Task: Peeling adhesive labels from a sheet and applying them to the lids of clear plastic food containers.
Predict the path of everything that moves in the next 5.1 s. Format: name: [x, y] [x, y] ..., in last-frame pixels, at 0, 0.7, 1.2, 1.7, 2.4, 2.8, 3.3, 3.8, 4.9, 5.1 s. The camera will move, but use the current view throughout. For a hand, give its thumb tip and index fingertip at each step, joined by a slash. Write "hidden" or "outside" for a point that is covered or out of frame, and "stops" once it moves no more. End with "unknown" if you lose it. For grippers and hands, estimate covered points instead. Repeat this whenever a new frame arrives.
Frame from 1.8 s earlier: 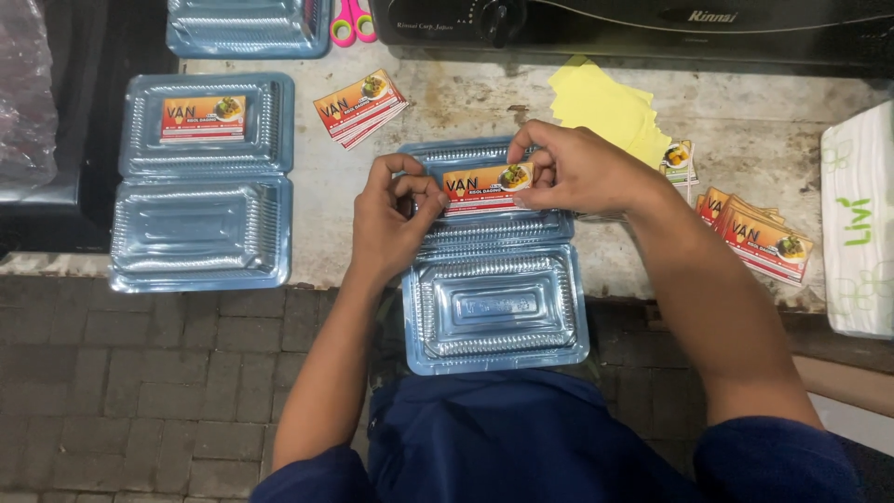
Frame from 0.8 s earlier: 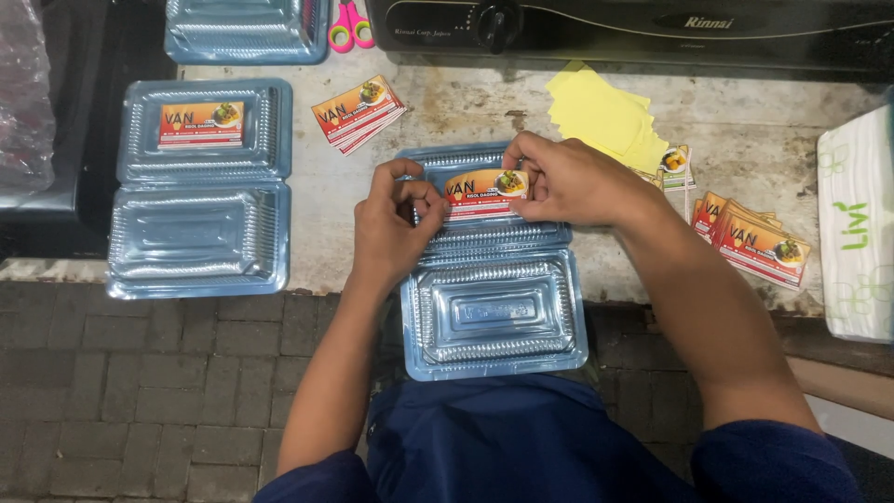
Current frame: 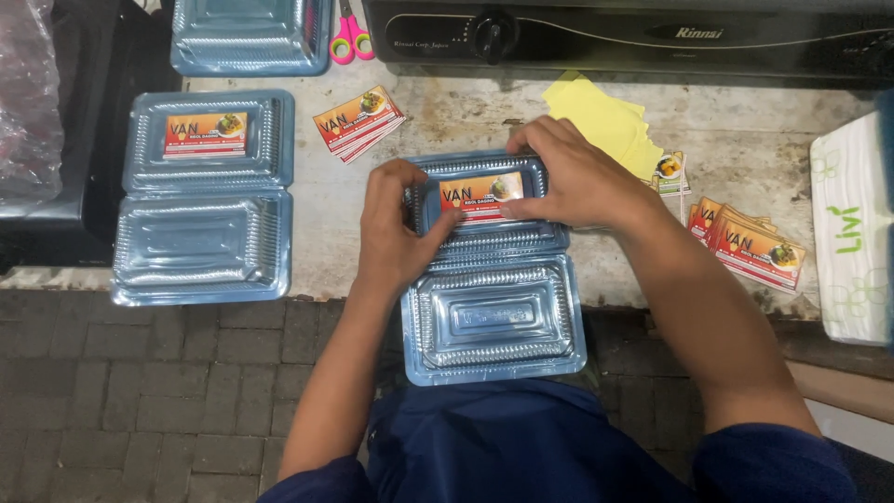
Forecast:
left hand: [455, 208]/[423, 179] [450, 199]/[429, 152] [463, 181]/[440, 156] [482, 187]/[439, 157] [485, 165]/[446, 154] [492, 173]/[446, 154] [473, 163]/[449, 156] [446, 141]/[435, 149] [423, 153]/[414, 150] [423, 153]/[416, 152]
right hand: [507, 217]/[511, 153] [499, 210]/[502, 144] [489, 187]/[498, 147] [494, 185]/[496, 148] [503, 177]/[498, 147] [514, 231]/[498, 145] [499, 165]/[499, 146] [495, 160]/[497, 145] [532, 150]/[534, 137] [533, 162]/[538, 143]

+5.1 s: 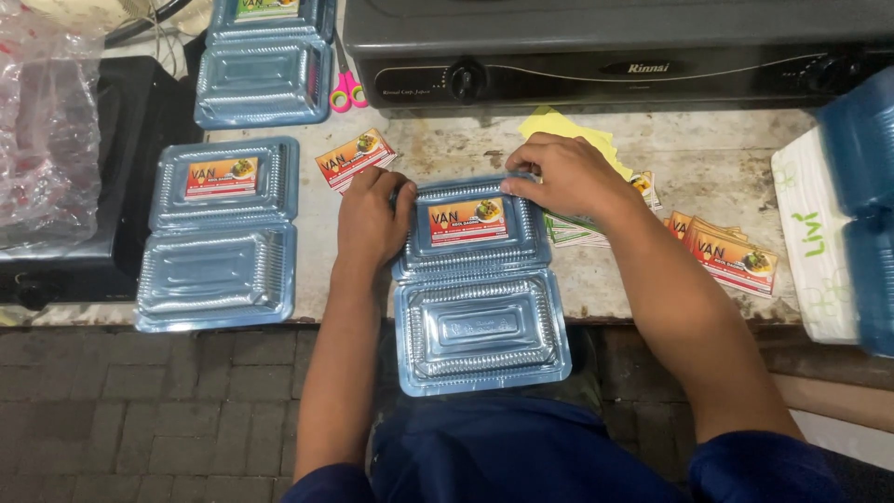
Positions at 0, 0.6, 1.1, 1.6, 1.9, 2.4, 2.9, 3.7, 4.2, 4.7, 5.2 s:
clear plastic clamshell container: [474, 277] [475, 276] [474, 276] [474, 277] [473, 278] [473, 276] [481, 272] [451, 222] [205, 241] [221, 229] [221, 229]
orange and red VAN label: [467, 222] [468, 222] [467, 221] [468, 221] [468, 225] [470, 233] [482, 220] [439, 150] [193, 188] [221, 178] [221, 178]
left hand: [412, 185]/[406, 185] [395, 194]/[401, 185] [389, 180]/[397, 181] [380, 174]/[389, 172] [381, 204]/[376, 183] [386, 262]/[391, 261] [389, 269]/[382, 268] [349, 289]/[356, 277] [108, 291]/[123, 316] [133, 263]/[102, 253] [307, 193]/[301, 172]
right hand: [510, 187]/[514, 171] [509, 189]/[516, 173] [520, 174]/[522, 160] [528, 168]/[526, 160] [554, 223]/[542, 220] [548, 254]/[544, 258] [550, 240]/[554, 251] [519, 182]/[516, 189] [498, 186]/[491, 182] [562, 123]/[556, 119] [552, 143]/[551, 134]

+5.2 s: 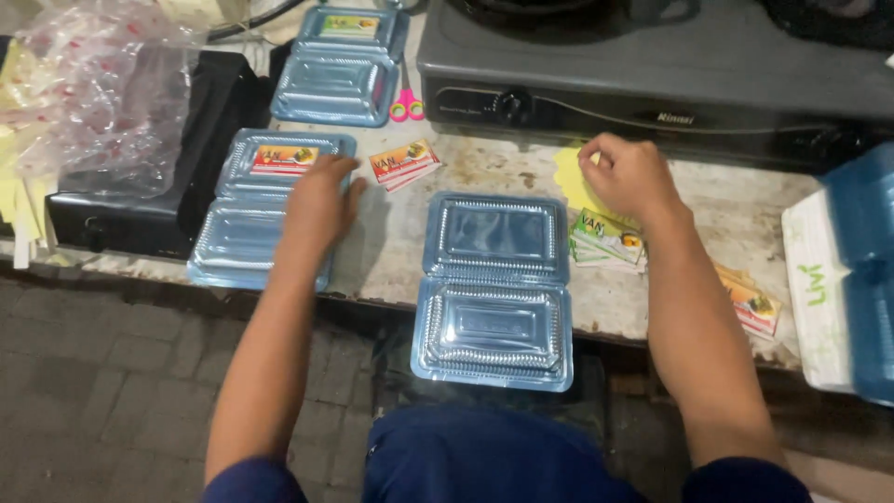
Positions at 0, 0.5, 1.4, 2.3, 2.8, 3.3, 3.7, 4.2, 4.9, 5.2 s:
orange and red VAN label: [402, 162] [402, 157] [531, 132] [523, 126] [526, 130] [527, 127] stops
left hand: [361, 182]/[359, 164] [374, 163]/[375, 145] [553, 164]/[551, 146] [544, 166]/[548, 156] [545, 169]/[552, 162] [547, 165]/[549, 161] [545, 163]/[551, 157] [547, 167]/[551, 164] [543, 164]/[548, 157] [544, 163]/[548, 157]
right hand: [585, 170]/[585, 162] [565, 187]/[565, 181] [551, 154]/[556, 147] [543, 164]/[543, 159] [543, 172]/[544, 169] [547, 171]/[541, 165] [544, 170]/[543, 164] [547, 175]/[542, 172] [549, 171]/[543, 164] [545, 165]/[541, 162]

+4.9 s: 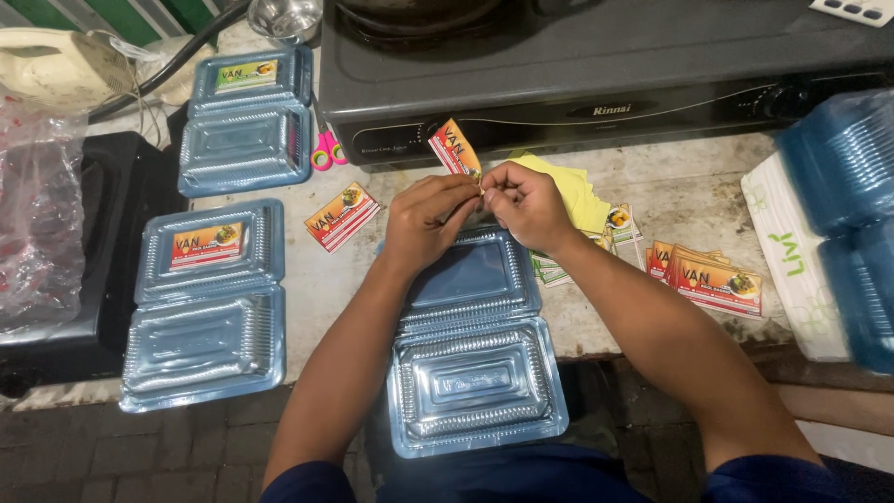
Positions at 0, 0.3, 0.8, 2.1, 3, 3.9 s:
orange and red VAN label: [455, 151] [455, 151] [457, 154] [430, 237] [456, 275] [454, 277]
left hand: [480, 198]/[483, 191] [480, 197]/[483, 191] [475, 200]/[474, 201] [456, 261]/[453, 257] [423, 283]/[421, 286] [421, 282]/[419, 291]
right hand: [491, 195]/[482, 189] [485, 191]/[480, 188] [477, 201]/[479, 197] [460, 258]/[458, 237] [484, 281]/[475, 237] [482, 281]/[473, 239]

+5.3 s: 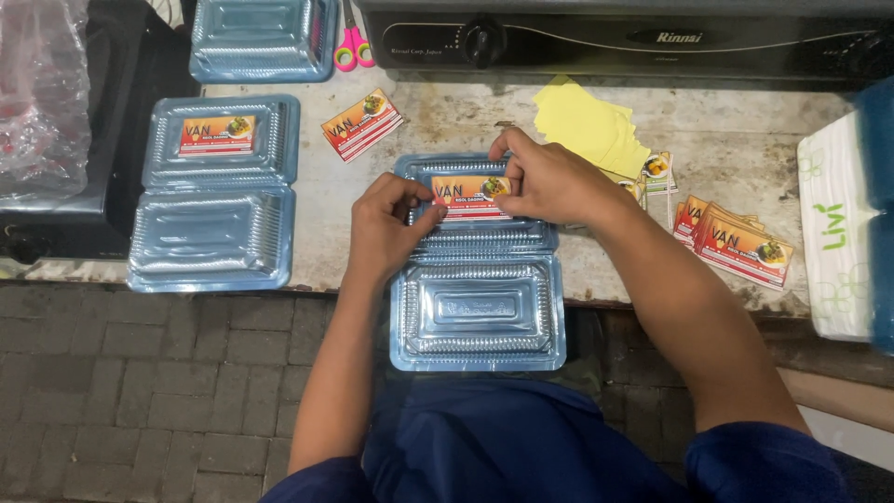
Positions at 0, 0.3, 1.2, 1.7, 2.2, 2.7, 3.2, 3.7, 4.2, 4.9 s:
left hand: [444, 208]/[430, 195] [453, 198]/[408, 155] [459, 178]/[438, 154] [442, 170]/[434, 153] [456, 181]/[422, 152] [434, 165]/[423, 152] [426, 165]/[418, 153] [399, 161]/[406, 154] [396, 159]/[398, 142] [383, 147]/[398, 141]
right hand: [500, 209]/[498, 163] [483, 209]/[501, 137] [491, 179]/[495, 152] [503, 178]/[499, 152] [507, 186]/[503, 150] [496, 216]/[491, 151] [481, 186]/[491, 150] [509, 153]/[508, 149] [508, 153]/[506, 147] [537, 141]/[535, 133]

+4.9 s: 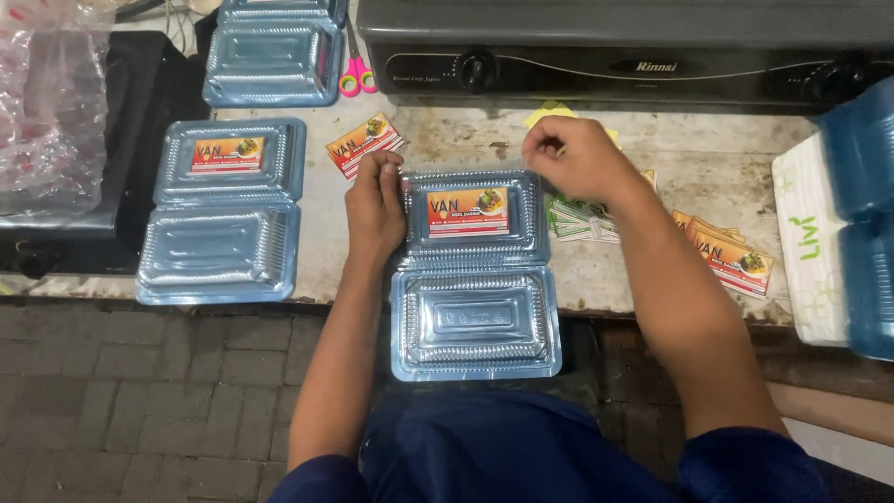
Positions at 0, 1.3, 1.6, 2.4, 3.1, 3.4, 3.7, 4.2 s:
clear plastic clamshell container: [472, 268] [470, 268] [463, 261] [190, 199] [221, 208] stops
orange and red VAN label: [467, 212] [467, 220] [450, 204] [184, 140] [220, 156] stops
orange and red VAN label: [365, 144] [365, 144] [365, 144] [365, 144] [365, 144] [365, 144] [372, 137] [466, 135]
left hand: [384, 166]/[398, 160] [384, 251]/[390, 256] [363, 242]/[371, 251] [90, 236]/[108, 249] [227, 238]/[196, 219] [322, 169]/[313, 145] [368, 156]/[350, 122] [451, 121]/[461, 109]
right hand: [528, 161]/[526, 153] [546, 244]/[544, 252] [542, 227]/[542, 238] [493, 215]/[482, 204] [528, 133]/[530, 122] [522, 144]/[526, 136] [517, 154]/[520, 146] [511, 142]/[517, 112]

